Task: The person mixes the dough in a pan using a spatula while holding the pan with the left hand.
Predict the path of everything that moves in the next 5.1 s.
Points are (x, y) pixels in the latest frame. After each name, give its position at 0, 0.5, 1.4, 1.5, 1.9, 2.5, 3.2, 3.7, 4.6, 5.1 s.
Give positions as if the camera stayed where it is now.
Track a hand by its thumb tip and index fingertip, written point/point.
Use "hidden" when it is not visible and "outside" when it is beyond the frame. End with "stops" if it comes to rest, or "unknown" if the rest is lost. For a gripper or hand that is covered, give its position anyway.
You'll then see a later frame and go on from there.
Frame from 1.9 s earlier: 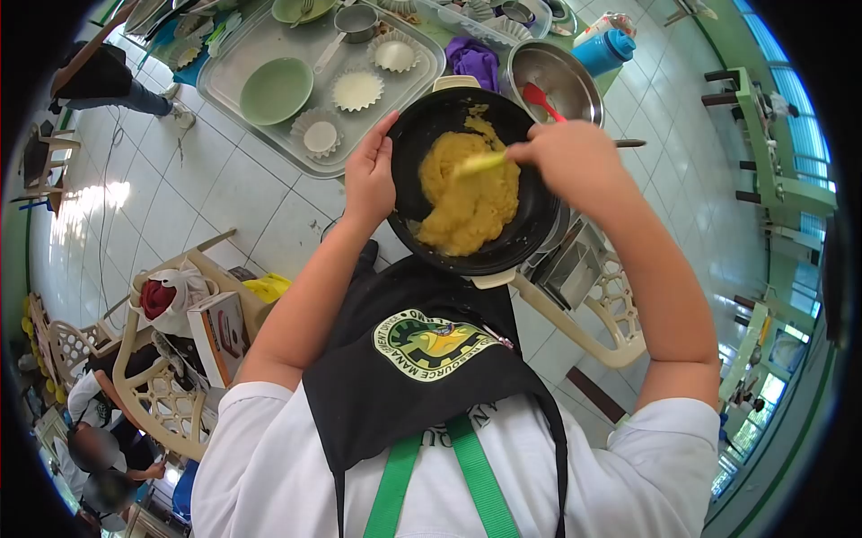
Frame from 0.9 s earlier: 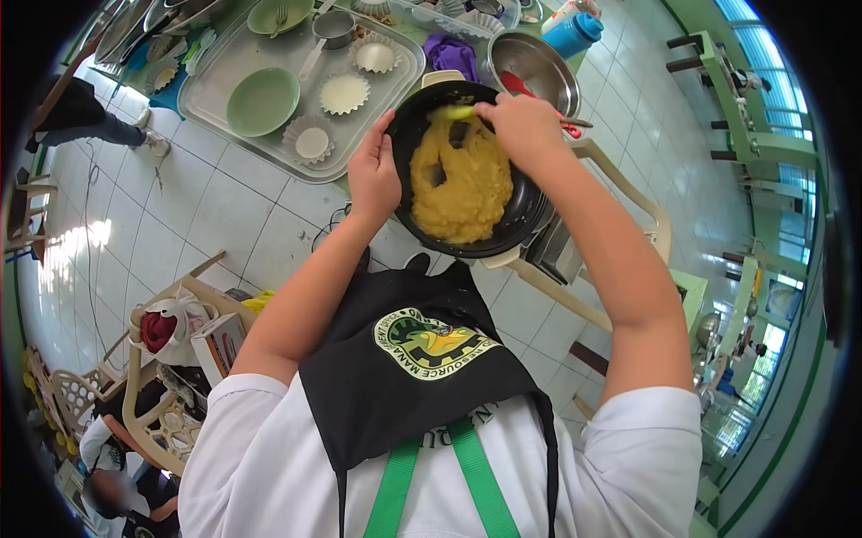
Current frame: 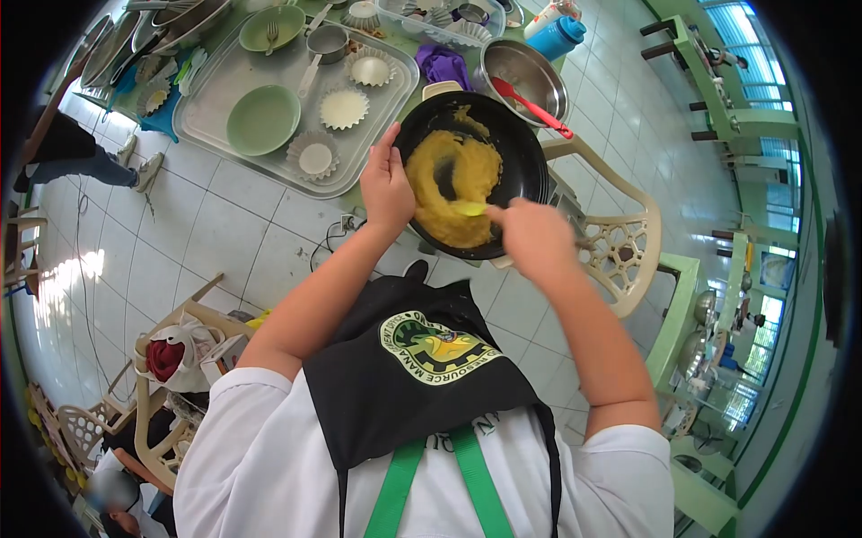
yellow-green spatula with wooden handle: (488, 211) (507, 213) (524, 209) (479, 229) (467, 166) (510, 182) (503, 175) (499, 191) (503, 193) (510, 180)
right hand: (515, 222)/(496, 212) (534, 233)/(509, 220) (539, 222)/(542, 217) (488, 233)/(494, 234) (481, 187)/(475, 166) (541, 203)/(520, 188) (538, 173)/(512, 172) (534, 189)/(509, 187) (530, 203)/(507, 189) (548, 184)/(518, 178)

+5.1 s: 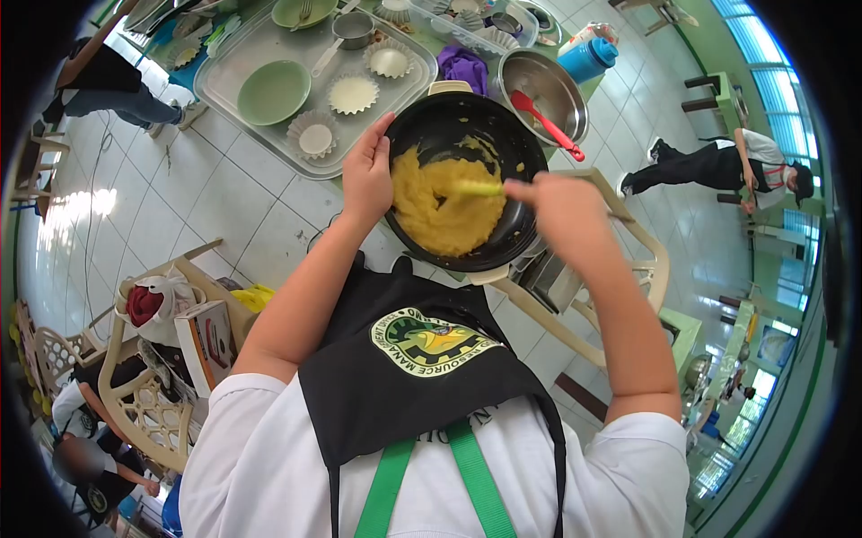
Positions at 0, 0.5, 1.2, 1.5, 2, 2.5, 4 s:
yellow-green spatula with wooden handle: (501, 190) (484, 248) (494, 172) (493, 189) (421, 160) (446, 215) (473, 162)
left hand: (386, 138)/(391, 117) (390, 141)/(397, 120) (389, 125)/(395, 103) (389, 123)/(393, 103) (385, 122)/(392, 104) (384, 120)/(390, 104) (390, 126)/(396, 108)
right hand: (542, 200)/(512, 190) (495, 260)/(492, 261) (520, 201)/(501, 180) (531, 206)/(504, 191) (432, 170)/(429, 171) (476, 207)/(467, 210) (488, 175)/(486, 182)

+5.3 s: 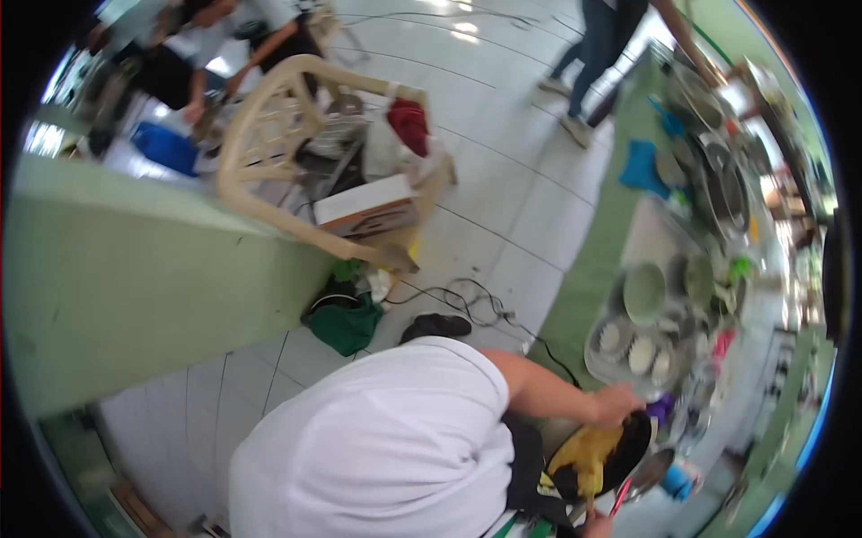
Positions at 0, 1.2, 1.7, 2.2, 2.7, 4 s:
yellow-green spatula with wooden handle: (590, 495) (624, 463) (608, 457) (621, 468) (608, 479) (607, 486)
right hand: (587, 509)/(592, 507) (612, 482)/(617, 473) (591, 482)/(603, 464) (614, 483)/(622, 472) (617, 502)/(613, 483) (603, 509)/(605, 492)

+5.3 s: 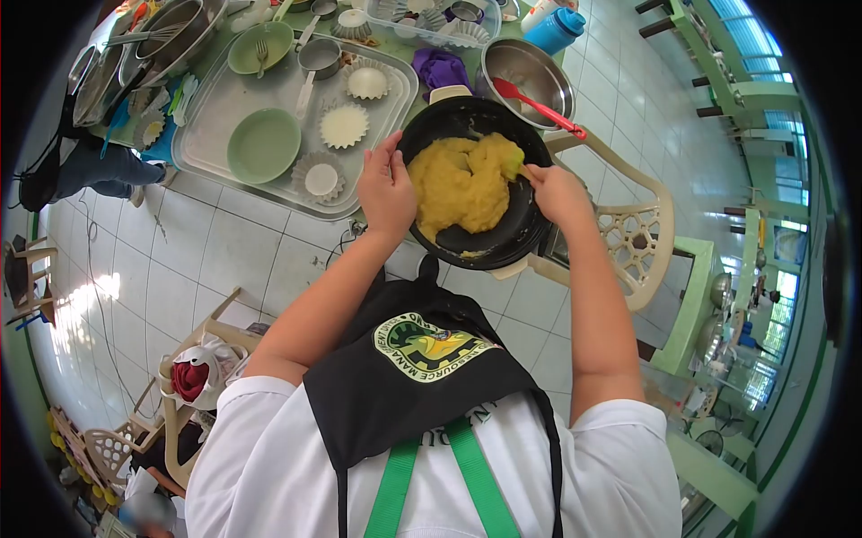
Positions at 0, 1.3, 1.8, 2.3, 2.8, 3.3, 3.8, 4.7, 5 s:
yellow-green spatula with wooden handle: (521, 169) (534, 158) (499, 187) (459, 192) (509, 242) (511, 162) (479, 188) (495, 123) (450, 188)
right hand: (537, 181)/(527, 166) (554, 163)/(546, 161) (524, 215)/(508, 191) (482, 214)/(463, 196) (526, 252)/(521, 250) (521, 173)/(516, 178) (502, 198)/(492, 199) (517, 124)/(501, 121) (480, 166)/(454, 179)

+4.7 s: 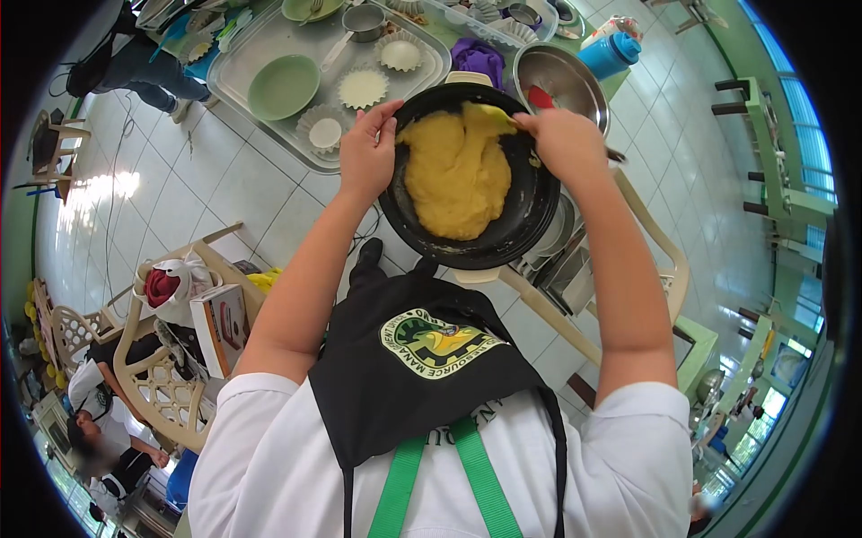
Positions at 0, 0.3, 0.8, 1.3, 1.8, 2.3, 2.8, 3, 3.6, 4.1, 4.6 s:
yellow-green spatula with wooden handle: (510, 121) (439, 172) (468, 202) (491, 211) (485, 243) (505, 208) (538, 177) (502, 126) (465, 96) (481, 203) (461, 163)
right hand: (533, 127)/(518, 122) (476, 158)/(447, 165) (502, 223)/(472, 201) (521, 236)/(497, 216) (504, 253)/(500, 254) (506, 217)/(513, 219) (554, 195)/(546, 196) (524, 146)/(522, 151) (491, 101)/(491, 99) (509, 214)/(494, 215) (477, 177)/(468, 165)

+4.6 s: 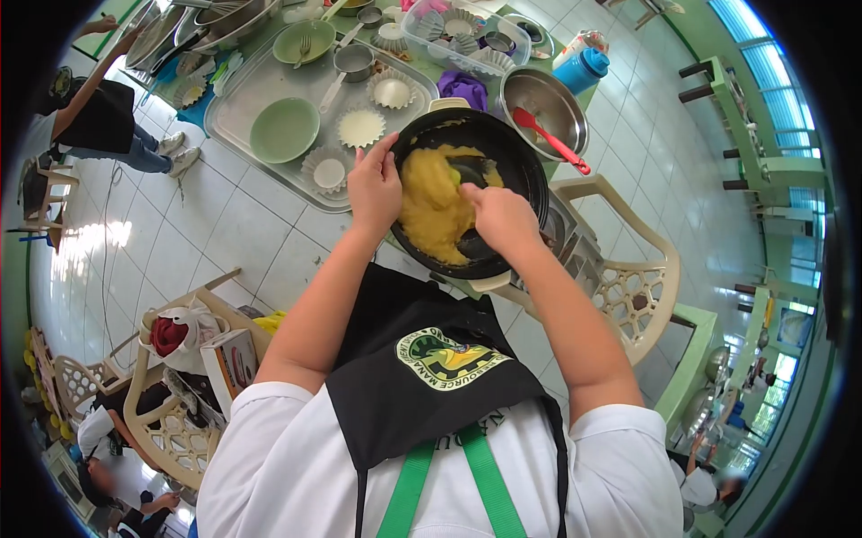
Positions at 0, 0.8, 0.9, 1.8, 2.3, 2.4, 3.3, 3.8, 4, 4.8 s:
yellow-green spatula with wooden handle: (462, 191) (451, 233) (487, 220) (469, 207) (482, 235) (501, 241) (490, 143) (464, 152) (480, 133) (447, 216)
right hand: (478, 202)/(468, 192) (477, 255)/(460, 238) (520, 236)/(502, 224) (484, 226)/(481, 219) (514, 265)/(491, 235) (546, 266)/(513, 245) (522, 151)/(493, 141) (498, 149)/(475, 147) (503, 136)/(496, 134) (465, 244)/(457, 217)

